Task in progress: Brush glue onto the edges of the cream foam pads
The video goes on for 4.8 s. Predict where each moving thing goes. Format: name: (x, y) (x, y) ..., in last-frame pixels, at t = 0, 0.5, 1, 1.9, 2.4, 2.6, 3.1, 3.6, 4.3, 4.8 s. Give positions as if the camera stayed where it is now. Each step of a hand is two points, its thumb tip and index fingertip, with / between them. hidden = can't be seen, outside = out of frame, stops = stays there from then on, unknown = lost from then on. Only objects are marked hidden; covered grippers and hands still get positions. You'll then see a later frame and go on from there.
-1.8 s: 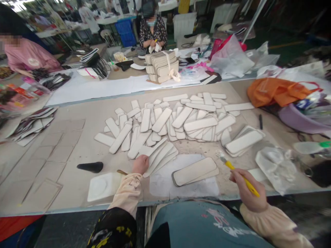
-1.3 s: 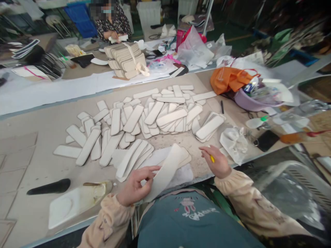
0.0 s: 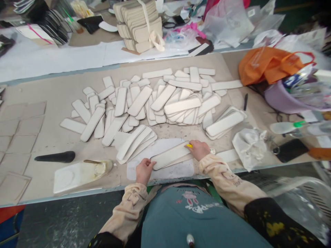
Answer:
yellow-handled glue brush: (191, 146) (189, 145) (195, 143) (194, 144) (194, 144) (194, 144) (195, 144) (189, 168) (196, 145) (199, 146)
left hand: (154, 162)/(151, 164) (155, 161)/(151, 161) (155, 161)/(152, 159) (151, 160)/(151, 162) (155, 164)/(152, 162) (155, 164)/(152, 162) (155, 163)/(152, 162) (155, 163)/(152, 162) (155, 163)/(152, 162) (154, 169)/(153, 159)
right hand: (186, 145)/(190, 146) (186, 145)/(190, 145) (188, 145)/(193, 143) (188, 146)/(193, 146) (189, 146)/(192, 146) (189, 146)/(192, 145) (189, 146)/(192, 146) (180, 168)/(172, 159) (192, 147)/(192, 141) (192, 149)/(192, 148)

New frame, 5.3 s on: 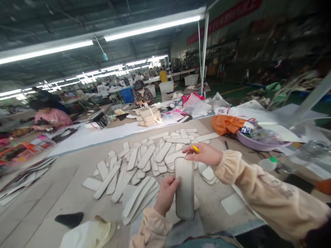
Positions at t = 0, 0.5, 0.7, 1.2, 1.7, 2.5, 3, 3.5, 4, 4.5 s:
yellow-handled glue brush: (196, 149) (204, 151) (205, 151) (205, 154) (208, 153) (214, 154) (214, 155) (210, 156) (210, 152) (209, 153)
cream foam pad: (185, 188) (191, 185) (193, 185) (200, 188) (195, 182) (196, 169) (196, 167) (192, 169) (191, 164) (191, 165)
dark-edged beige backing panel: (185, 188) (191, 185) (193, 185) (201, 188) (196, 182) (196, 169) (196, 167) (192, 169) (191, 164) (191, 165)
left hand: (180, 178)/(184, 182) (183, 174)/(186, 181) (185, 173)/(189, 174) (184, 166)/(188, 166) (191, 175)/(197, 173) (199, 199)/(200, 194) (188, 191)/(196, 191) (191, 195)/(193, 196) (190, 186)/(187, 184) (188, 185)/(189, 185)
right hand: (186, 159)/(184, 155) (189, 156)/(193, 158) (190, 156)/(194, 158) (191, 162)/(198, 162) (193, 153)/(197, 155) (200, 145)/(205, 146) (200, 145)/(205, 147) (197, 147)/(202, 149) stops

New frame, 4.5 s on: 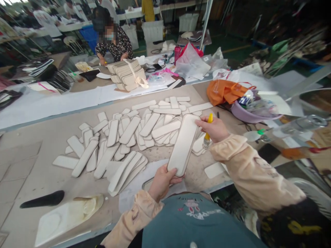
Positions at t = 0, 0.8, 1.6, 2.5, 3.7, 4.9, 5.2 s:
yellow-handled glue brush: (208, 131) hidden (198, 135) (198, 136) (201, 143) (194, 140) (187, 130)
cream foam pad: (184, 145) (173, 146) (179, 153) (179, 152) (180, 157) (170, 156) (166, 151)
dark-edged beige backing panel: (184, 145) (173, 146) (179, 153) (179, 152) (180, 157) (170, 156) (166, 151)
left hand: (179, 168)/(179, 165) (168, 145)/(175, 145) (179, 168)/(177, 162) (181, 174)/(182, 170) (172, 178)/(175, 173) (162, 170)/(164, 168) (156, 162)/(158, 163)

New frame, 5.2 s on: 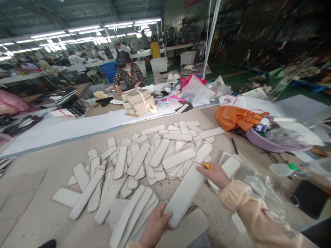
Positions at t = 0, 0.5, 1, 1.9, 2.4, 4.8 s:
yellow-handled glue brush: (207, 167) (194, 150) (191, 151) (239, 211) (200, 236) outside
cream foam pad: (184, 194) (176, 157) (177, 158) stops
dark-edged beige backing panel: (184, 194) (176, 157) (177, 158) stops
left hand: (174, 212)/(175, 210) (162, 162)/(160, 159) (178, 166)/(173, 156) outside/(170, 223) outside/(163, 245) outside
right hand: (197, 166)/(203, 172) (189, 150)/(193, 153) (188, 152)/(193, 154) (230, 197)/(223, 197) (204, 228)/(197, 228) outside

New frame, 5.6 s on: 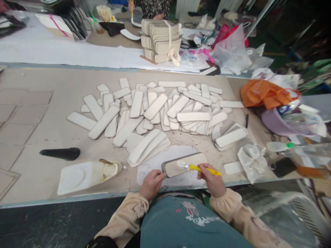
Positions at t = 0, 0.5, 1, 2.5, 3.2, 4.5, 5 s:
yellow-handled glue brush: (199, 169) (184, 169) (210, 164) (220, 166) (229, 164) (242, 171) (254, 170)
left hand: (162, 178)/(166, 175) (166, 176)/(169, 175) (166, 176)/(169, 175) (166, 175)/(169, 174) (151, 158)/(149, 153) (152, 154)/(149, 149) (147, 154)/(148, 153)
right hand: (202, 166)/(199, 167) (185, 169)/(182, 170) (209, 162)/(206, 162) (218, 165)/(215, 165) (230, 167)/(229, 159) (242, 177)/(236, 171) unknown

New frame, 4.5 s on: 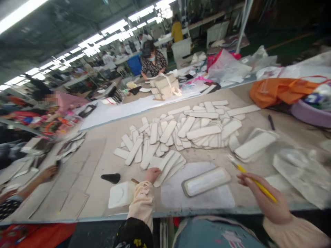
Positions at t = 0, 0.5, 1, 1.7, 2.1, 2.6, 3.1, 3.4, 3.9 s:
yellow-handled glue brush: (250, 177) (265, 176) (280, 175) (258, 170) (257, 181) (236, 168) (234, 169) stops
cream foam pad: (162, 164) (166, 164) (165, 168) (230, 206) (223, 202) (207, 181) stops
left hand: (170, 172)/(168, 168) (165, 171)/(166, 171) (161, 164)/(160, 164) (217, 210)/(219, 208) (206, 211)/(202, 209) (192, 184)/(187, 185) (192, 184)/(187, 184) (192, 186)/(186, 184) (192, 188)/(186, 184)

